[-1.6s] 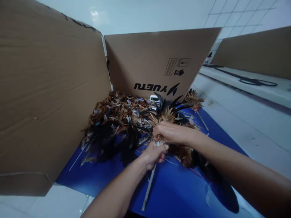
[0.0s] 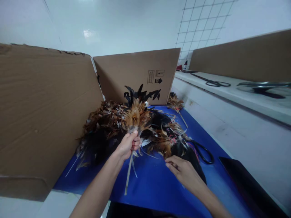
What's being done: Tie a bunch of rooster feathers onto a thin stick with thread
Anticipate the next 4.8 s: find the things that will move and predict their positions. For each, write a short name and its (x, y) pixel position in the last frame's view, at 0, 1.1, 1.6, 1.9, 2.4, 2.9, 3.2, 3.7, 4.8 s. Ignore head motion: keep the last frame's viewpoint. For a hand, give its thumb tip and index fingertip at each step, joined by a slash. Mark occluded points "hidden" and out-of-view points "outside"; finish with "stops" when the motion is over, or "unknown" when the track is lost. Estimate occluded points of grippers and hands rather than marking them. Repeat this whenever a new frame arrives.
brown and black feather bunch on a thin stick: (136, 119) (135, 126) (136, 126) (137, 128) (148, 136) (150, 138) (152, 140) (154, 142) (160, 141)
translucent white plastic thread: (151, 156) (171, 162) (177, 176) (181, 187) (190, 211) (179, 199) (176, 195) (175, 196) (162, 162)
left hand: (139, 131)/(133, 138) (138, 138)/(132, 145) (139, 138)/(133, 145) (141, 141)/(134, 147) (152, 150)/(144, 157) (152, 152)/(145, 159) (153, 153)/(146, 160) (157, 156)/(151, 164) (163, 155)/(158, 162)
right hand: (168, 163)/(165, 164) (189, 187)/(181, 178) unknown

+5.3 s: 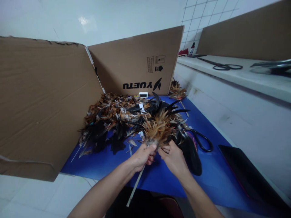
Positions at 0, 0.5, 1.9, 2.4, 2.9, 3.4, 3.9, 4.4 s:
brown and black feather bunch on a thin stick: (156, 131) (156, 132) (172, 154) (193, 180) (170, 129) (155, 129) (156, 131) (157, 130)
translucent white plastic thread: (157, 150) hidden hidden (163, 157) (154, 166) (162, 155) (169, 152) (176, 159)
left hand: (158, 144)/(154, 150) (158, 146)/(153, 152) (164, 158)/(159, 156) (157, 173)/(160, 172) (157, 152)/(155, 157) (154, 145)/(145, 153) (157, 145)/(148, 152) (158, 144)/(151, 151)
right hand: (159, 148)/(159, 141) (159, 148)/(161, 141) (165, 144)/(166, 149) (160, 149)/(163, 151) (158, 158)/(158, 160) (169, 153)/(171, 158) (178, 149)/(176, 153) (190, 155)/(186, 159)

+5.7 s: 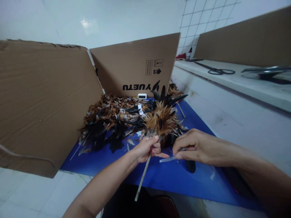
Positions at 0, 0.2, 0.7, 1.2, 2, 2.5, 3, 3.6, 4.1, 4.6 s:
brown and black feather bunch on a thin stick: (159, 124) (162, 125) (159, 129) (163, 134) (188, 182) (167, 143) (161, 141) (173, 153) (182, 186) (160, 142)
translucent white plastic thread: (169, 159) (170, 156) (168, 149) (165, 153) (165, 161) (149, 159) (156, 161) (158, 169) (160, 178) (145, 154)
left hand: (160, 136)/(155, 143) (162, 139)/(157, 147) (161, 142)/(153, 149) (160, 151)/(157, 146) (154, 175)/(158, 176) (157, 158)/(157, 157) (156, 157)/(154, 156) (158, 163)/(154, 168) (163, 195)/(158, 193) (148, 159)/(140, 166)
right hand: (177, 155)/(175, 158) (178, 152)/(178, 155) (179, 144)/(179, 148) (177, 150)/(176, 154) (164, 159)/(166, 161) (161, 155)/(156, 153) (161, 165)/(158, 170) (158, 155)/(157, 160) (161, 173)/(161, 175) (152, 151)/(151, 150)

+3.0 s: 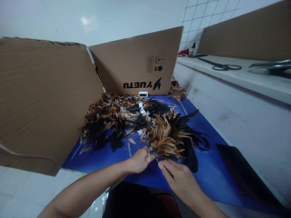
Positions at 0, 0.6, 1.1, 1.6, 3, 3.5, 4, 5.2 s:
brown and black feather bunch on a thin stick: (163, 140) (175, 152) (184, 187) (161, 141) (153, 129) (153, 126) (153, 129) (150, 132)
translucent white plastic thread: (157, 160) (159, 169) (161, 178) (146, 153) (148, 141) (146, 139) (151, 150) (150, 160)
left hand: (157, 157)/(155, 156) (159, 162)/(155, 167) (164, 195)/(159, 194) (148, 159)/(141, 166) (151, 142)/(151, 142) (150, 142)/(149, 141) (149, 140)/(148, 151) (145, 151)/(146, 154)
right hand: (162, 164)/(159, 170) (159, 154)/(158, 159) (162, 173)/(163, 175) (153, 150)/(152, 150) (152, 143)/(152, 147) (149, 137)/(151, 146) (150, 139)/(157, 148) (146, 142)/(156, 147)

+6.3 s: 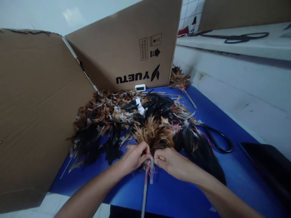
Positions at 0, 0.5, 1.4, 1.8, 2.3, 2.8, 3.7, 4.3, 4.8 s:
brown and black feather bunch on a thin stick: (151, 136) (151, 135) (151, 135) (150, 136) (150, 136) (148, 136) (146, 135) (148, 129) (150, 126)
translucent white plastic thread: (152, 164) (151, 163) (154, 151) (158, 149) (158, 149) (154, 154) (147, 153) (145, 150) (148, 148)
left hand: (149, 155)/(149, 154) (147, 154)/(148, 157) (150, 156)/(152, 158) (152, 158)/(154, 159) (153, 159)/(152, 161) (148, 157)/(150, 157) (141, 151)/(140, 153) (140, 150)/(138, 152) (141, 148)/(140, 149)
right hand: (157, 160)/(161, 168) (157, 161)/(161, 166) (155, 152)/(157, 165) (156, 150)/(158, 166) (155, 151)/(156, 166) (156, 152)/(155, 166) (156, 153)/(155, 164) (153, 150)/(155, 161) (154, 149)/(154, 157)

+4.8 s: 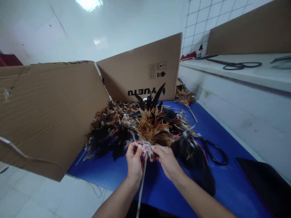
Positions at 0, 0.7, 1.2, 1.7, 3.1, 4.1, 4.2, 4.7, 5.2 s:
brown and black feather bunch on a thin stick: (150, 129) (150, 135) (150, 132) (150, 133) stops
translucent white plastic thread: (146, 145) (145, 149) (147, 147) (150, 148) (150, 146) (152, 144) (152, 145) (152, 146) (150, 143)
left hand: (141, 145)/(140, 146) (140, 146)/(139, 149) (142, 144)/(141, 147) (146, 147)/(148, 149) (149, 148)/(150, 151) (151, 149)/(150, 151) (152, 150)/(150, 151) (153, 150)/(150, 152) (152, 148)/(149, 151)
right hand: (151, 146)/(150, 153) (151, 151)/(149, 157) (151, 147)/(152, 151) (153, 149)/(157, 152) (154, 147)/(154, 152) (155, 147)/(154, 153) (155, 147)/(154, 152) (155, 148)/(156, 152) (155, 150)/(154, 155)

